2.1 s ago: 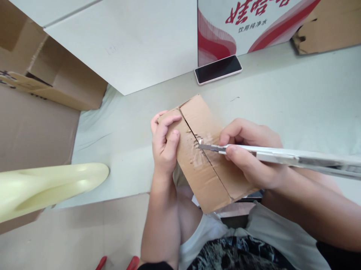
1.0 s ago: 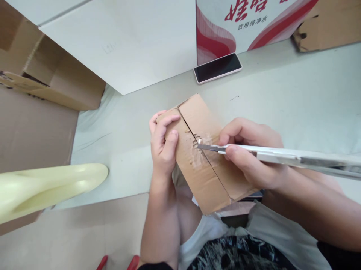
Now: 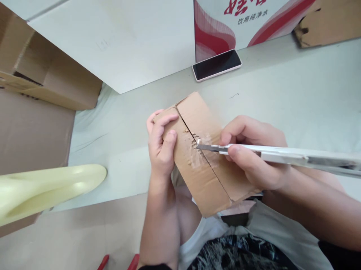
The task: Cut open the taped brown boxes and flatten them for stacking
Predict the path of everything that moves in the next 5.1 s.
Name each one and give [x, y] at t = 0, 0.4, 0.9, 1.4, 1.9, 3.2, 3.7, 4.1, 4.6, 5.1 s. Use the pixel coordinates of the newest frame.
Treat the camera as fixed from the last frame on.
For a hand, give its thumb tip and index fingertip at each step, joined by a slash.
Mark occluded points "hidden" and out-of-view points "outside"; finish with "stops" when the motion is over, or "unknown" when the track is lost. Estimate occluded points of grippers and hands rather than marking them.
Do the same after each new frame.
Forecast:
white utility knife: [282, 155] [286, 155] [295, 157] [294, 161] [287, 161] [283, 175] [280, 170] [275, 167] [261, 162] [265, 166]
right hand: [218, 148]/[223, 152] [218, 149]/[224, 153] [221, 148]/[226, 150] [220, 150]/[226, 154] [218, 150]/[223, 156] [216, 153]/[218, 160] [217, 156]/[219, 160] [218, 155]/[221, 161] [221, 155]/[226, 162] [219, 156]/[221, 160]

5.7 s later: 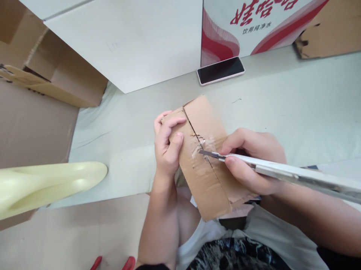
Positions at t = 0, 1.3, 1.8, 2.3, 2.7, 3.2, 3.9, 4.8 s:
white utility knife: [282, 172] [287, 171] [278, 167] [282, 167] [278, 165] [270, 162] [274, 164] [276, 165]

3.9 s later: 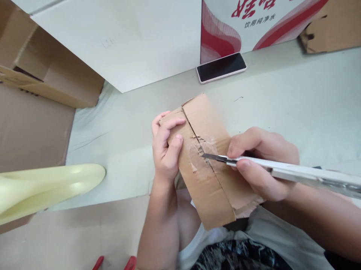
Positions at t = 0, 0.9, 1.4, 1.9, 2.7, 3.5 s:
white utility knife: [284, 171] [287, 172] [287, 172] [286, 171] [288, 173] [300, 175]

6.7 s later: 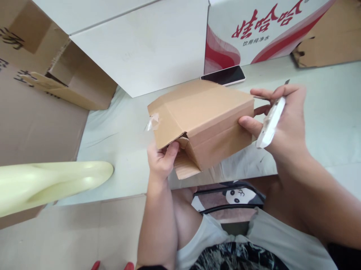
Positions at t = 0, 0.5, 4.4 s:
small brown cardboard box: [200, 124] [209, 122] [220, 130]
left hand: [176, 142]/[178, 141] [161, 146]/[166, 156] [173, 123]/[168, 120]

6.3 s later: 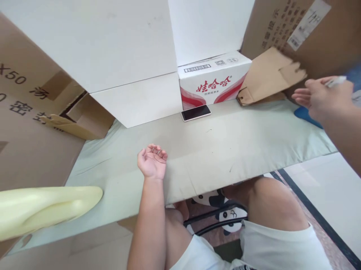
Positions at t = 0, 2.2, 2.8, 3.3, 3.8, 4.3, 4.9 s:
white utility knife: hidden [227, 161] [217, 157] [208, 172] [214, 160] [219, 158] [220, 165]
small brown cardboard box: hidden [173, 155] [174, 152] [176, 160] [168, 140] [186, 147] [184, 150]
left hand: [145, 146]/[152, 148] [144, 148]/[150, 149] [133, 155]/[135, 147] [159, 150]/[166, 145] [124, 151]/[136, 143] [170, 151]/[178, 165] [170, 154]/[170, 139]

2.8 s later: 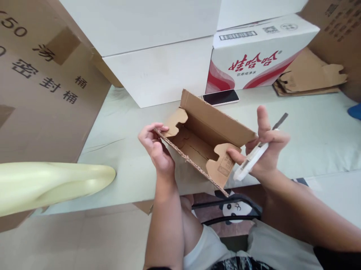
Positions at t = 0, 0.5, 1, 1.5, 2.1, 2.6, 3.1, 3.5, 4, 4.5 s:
white utility knife: [257, 154] [247, 171] [252, 157] [269, 157] [275, 166] [289, 146] [279, 145] [277, 144] [288, 144] [298, 142]
small brown cardboard box: [203, 141] [201, 151] [189, 126] [211, 136] [211, 140] [220, 148] stops
left hand: [155, 139]/[155, 130] [180, 136]/[187, 131] [140, 132]/[151, 125] [188, 139]/[194, 155] [196, 143]/[194, 125] [209, 149]/[204, 133] [210, 150]/[205, 134] [212, 151]/[208, 135] [210, 148]/[208, 135] [209, 146]/[207, 133]
right hand: [226, 152]/[252, 147] [222, 175]/[233, 160] [228, 156]/[232, 143] [233, 153]/[247, 140] [238, 153]/[251, 149] [237, 137]/[234, 135] [232, 137]/[230, 135] [228, 136]/[227, 136] [232, 143]/[233, 149] [256, 134]/[255, 143]

